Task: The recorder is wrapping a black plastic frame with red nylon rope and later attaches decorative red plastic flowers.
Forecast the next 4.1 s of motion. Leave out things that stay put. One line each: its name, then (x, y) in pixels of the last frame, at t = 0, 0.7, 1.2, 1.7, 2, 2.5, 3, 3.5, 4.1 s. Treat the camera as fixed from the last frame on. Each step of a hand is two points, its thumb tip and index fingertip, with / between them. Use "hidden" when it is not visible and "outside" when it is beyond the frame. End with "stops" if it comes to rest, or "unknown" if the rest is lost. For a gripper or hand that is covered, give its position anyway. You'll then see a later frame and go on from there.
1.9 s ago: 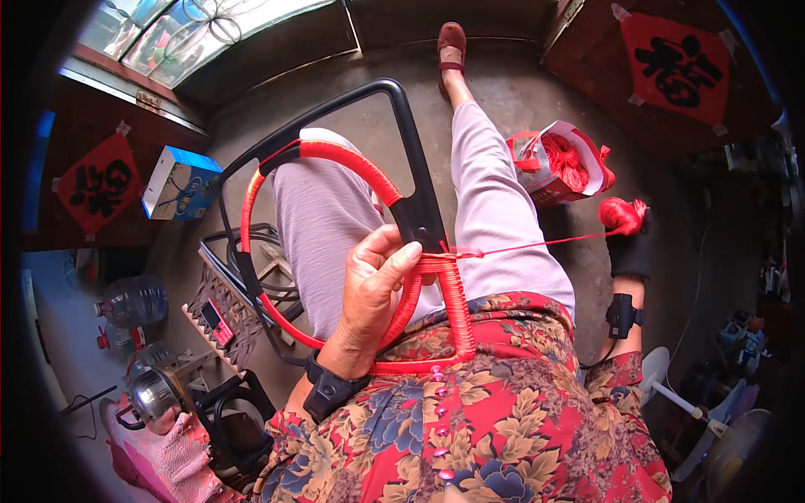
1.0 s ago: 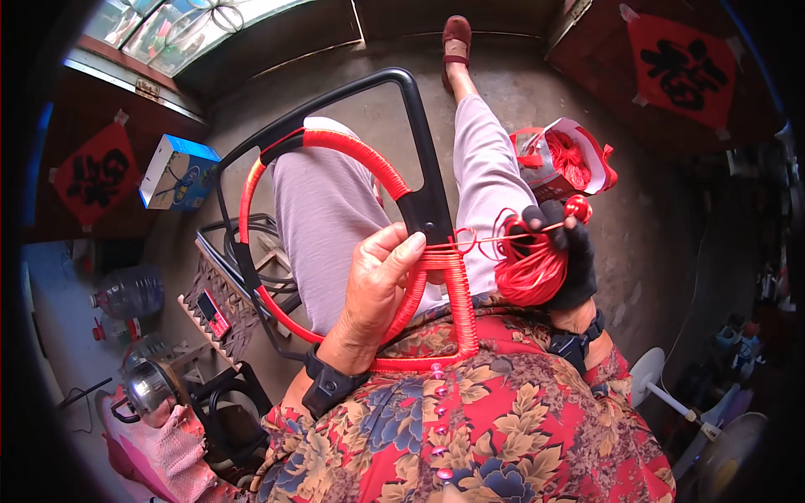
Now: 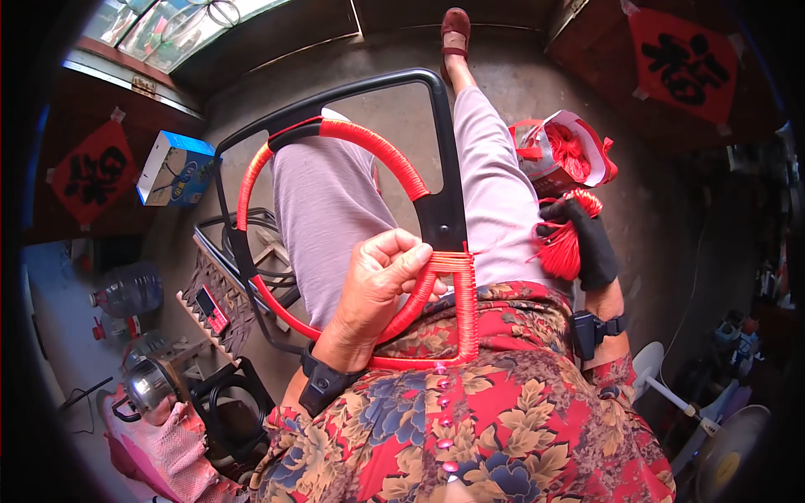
black plastic frame partly wrapped in red rope: (435, 214) (435, 212) (427, 209) (426, 206) stops
bundle of red nylon rope: (565, 239) (382, 185) (508, 194) (562, 238) (527, 239) (505, 232) (593, 281) (519, 232) (545, 261)
left hand: (421, 247)/(421, 252) (385, 232)/(392, 214) (425, 236)/(445, 230) (440, 249)/(456, 243) (434, 247)/(443, 231) (436, 248)/(438, 229) (432, 244)/(436, 223) (436, 244)/(440, 224) (445, 247)/(448, 227)
right hand: (571, 201)/(561, 203) (486, 210)/(488, 187) (540, 196)/(535, 171) (553, 219)/(537, 196) (493, 258)/(498, 250) (484, 261)/(483, 243) (537, 292)/(547, 276) (478, 258)/(470, 228) (500, 264)/(506, 254)

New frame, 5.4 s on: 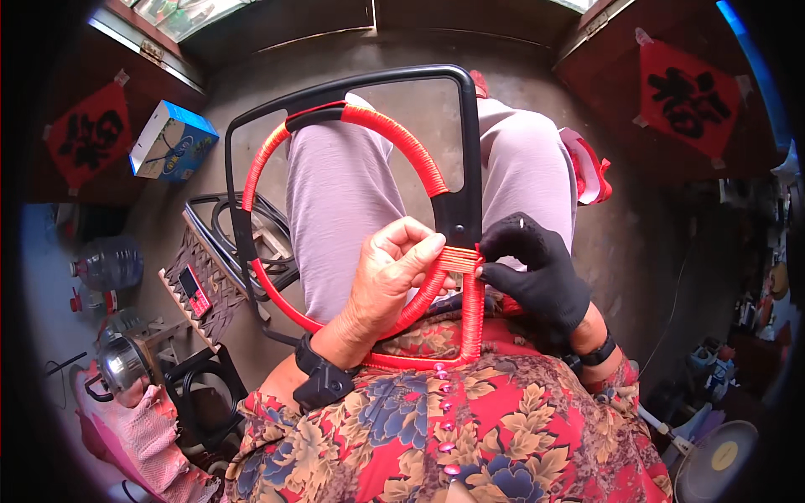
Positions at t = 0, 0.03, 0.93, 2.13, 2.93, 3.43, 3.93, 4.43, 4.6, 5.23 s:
black plastic frame partly wrapped in red rope: (452, 211) (451, 211) (454, 201) (441, 216) (427, 211) (440, 215) (435, 219) (415, 207) (406, 188) (436, 184)
bundle of red nylon rope: (509, 306) (509, 306) (509, 306) (509, 306) (509, 306) (509, 306) (509, 306) (509, 306) (518, 300) (640, 260)
left hand: (436, 234)/(436, 240) (437, 235)/(436, 242) (443, 237)/(465, 247) (456, 251)/(461, 259) (451, 245)/(453, 258) (464, 255)/(461, 266) (424, 247)/(426, 253) (410, 233)/(433, 237) (407, 212)/(426, 225) (424, 195)/(443, 193)
right hand: (485, 272)/(483, 245) (484, 273)/(482, 247) (490, 250)/(455, 226) (471, 255)/(452, 231) (479, 283)/(471, 279) (531, 232)/(509, 249) (474, 269)/(473, 250) (548, 290)/(553, 250) (534, 319)/(536, 288) (614, 250)/(598, 229)

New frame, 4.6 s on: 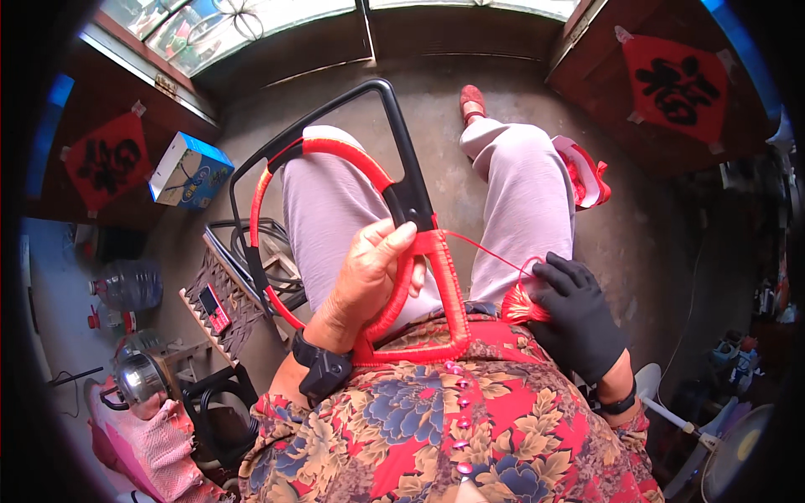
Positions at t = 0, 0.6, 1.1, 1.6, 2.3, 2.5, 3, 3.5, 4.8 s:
black plastic frame partly wrapped in red rope: (405, 200) (434, 195) (437, 195) (437, 188) (455, 203) (450, 203) (445, 202) (452, 203) (433, 218)
bundle of red nylon rope: (523, 303) (643, 254) (401, 233) (492, 213) (546, 247) (583, 237) (581, 250) (540, 256) (423, 180)
left hand: (407, 221)/(427, 233) (423, 205)/(442, 203) (401, 212)/(395, 194) (409, 222)/(390, 184) (448, 235)/(456, 214) (451, 237)/(467, 226) (436, 225)/(459, 234) (439, 225)/(453, 230) (393, 220)/(405, 190)
right hand: (543, 322)/(541, 290) (619, 245)/(602, 227) (527, 167)/(478, 156) (503, 219)/(509, 178) (557, 223)/(539, 216) (606, 202)/(587, 201) (596, 219)/(582, 212) (559, 213)/(547, 215) (479, 218)/(459, 187)

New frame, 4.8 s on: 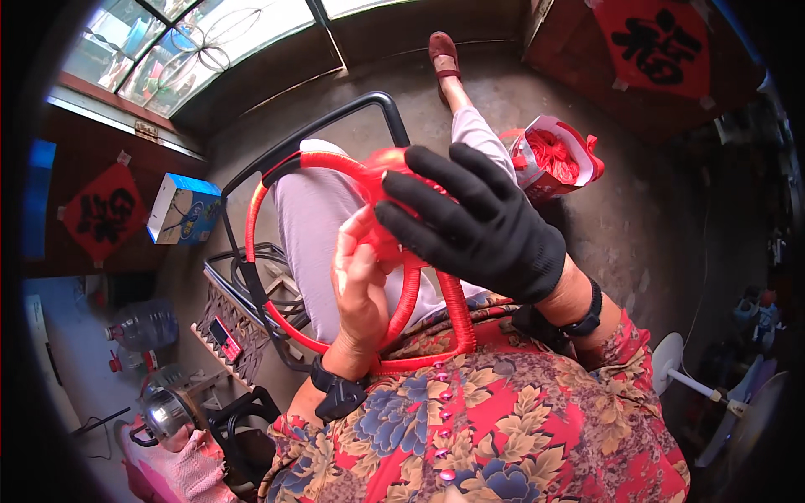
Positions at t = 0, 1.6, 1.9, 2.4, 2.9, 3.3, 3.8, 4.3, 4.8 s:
black plastic frame partly wrapped in red rope: (400, 233) (400, 217) (397, 216) (403, 216) (411, 215) (410, 217) (401, 214) (389, 217) (400, 218)
bundle of red nylon rope: (387, 195) (486, 235) (510, 257) (490, 254) (460, 267) (540, 248) (384, 238) (438, 210) (555, 224)
left hand: (359, 243)/(370, 209) (408, 249)/(416, 232) (405, 249)/(414, 234) (411, 249)/(420, 235) (423, 251)/(425, 231) (400, 244)/(407, 248) (390, 238)/(386, 219) (369, 253)/(344, 226) (397, 246)/(408, 234)
right hand: (439, 228)/(409, 203) (452, 255)/(448, 229) (476, 260)/(481, 257) (461, 261)/(453, 244) (431, 267)/(414, 242) (554, 225)/(525, 202) (451, 187)/(419, 187) (447, 228)/(450, 196) (571, 193)/(558, 187)

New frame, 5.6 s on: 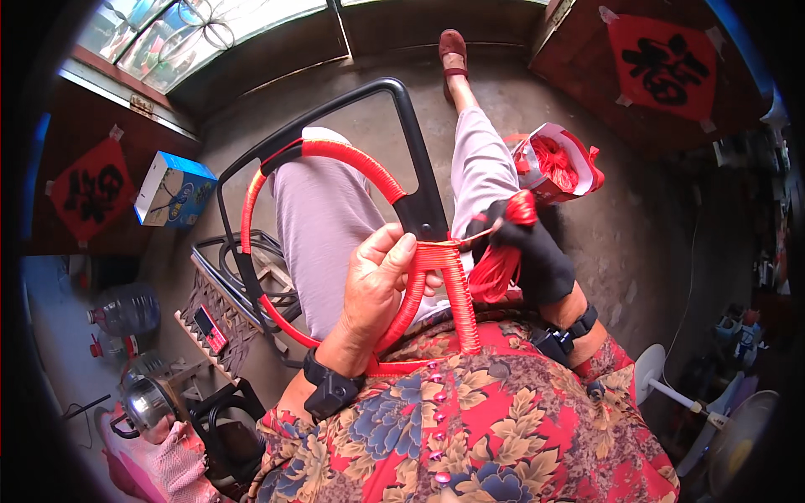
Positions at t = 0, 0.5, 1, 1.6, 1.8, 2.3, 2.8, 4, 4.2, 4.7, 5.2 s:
black plastic frame partly wrapped in red rope: (415, 211) (425, 218) (431, 239) (435, 235) (428, 227) (426, 225) (426, 227) (423, 221) (424, 221) (427, 222) (433, 221)
bundle of red nylon rope: (502, 254) (515, 254) (605, 240) (390, 197) (372, 228) (555, 204) (541, 261) (506, 242) (527, 248) (533, 254) (514, 269)
left hand: (406, 240)/(414, 234) (413, 240)/(428, 245) (421, 264)/(427, 273) (391, 244)/(396, 222) (399, 252)/(397, 234) (430, 262)/(443, 243) (436, 260)/(449, 250) (429, 256)/(436, 238) (430, 255)/(436, 238) (435, 255)/(440, 238) (452, 258)/(460, 247)
right hand: (493, 225)/(485, 221) (533, 201)/(527, 217) (616, 215)/(605, 212) (477, 233)/(456, 219) (447, 245)/(442, 207) (571, 204)/(565, 184) (546, 274)/(533, 238) (484, 261)/(479, 248) (498, 265)/(502, 254) (504, 267)/(511, 257) (519, 240)/(517, 247)

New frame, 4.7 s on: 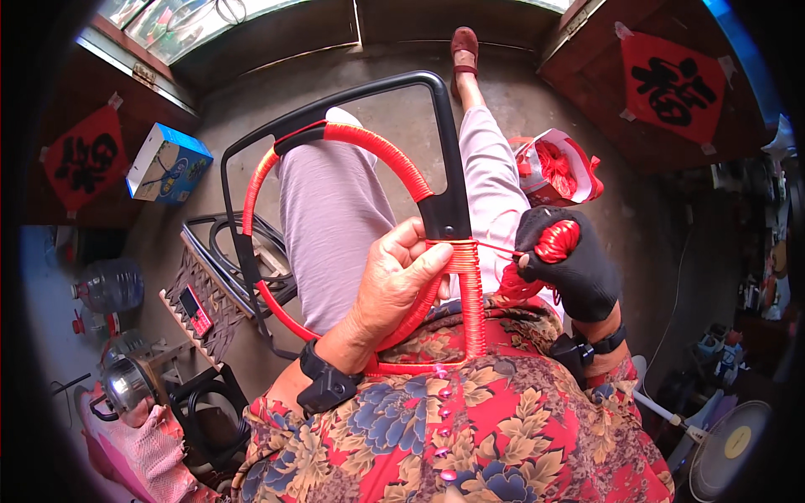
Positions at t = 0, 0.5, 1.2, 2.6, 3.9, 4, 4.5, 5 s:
black plastic frame partly wrapped in red rope: (439, 213) (446, 213) (303, 210) (419, 209) (412, 202) (411, 201) (418, 203) (410, 201)
bundle of red nylon rope: (543, 254) (531, 266) (510, 292) (638, 240) (536, 220) (575, 214) (498, 254) (569, 246)
left hand: (446, 247)/(451, 230) (463, 252)/(469, 242) (291, 218)/(338, 219) (404, 214)/(431, 217) (403, 221)/(397, 202) (403, 223)/(404, 208) (430, 237)/(440, 223) (416, 230)/(430, 218)
right hand: (515, 264)/(522, 255) (540, 238)/(533, 245) (532, 284)/(491, 263) (618, 180)/(594, 171) (534, 216)/(533, 199) (584, 202)/(579, 196) (478, 234)/(455, 211) (568, 220)/(563, 224)

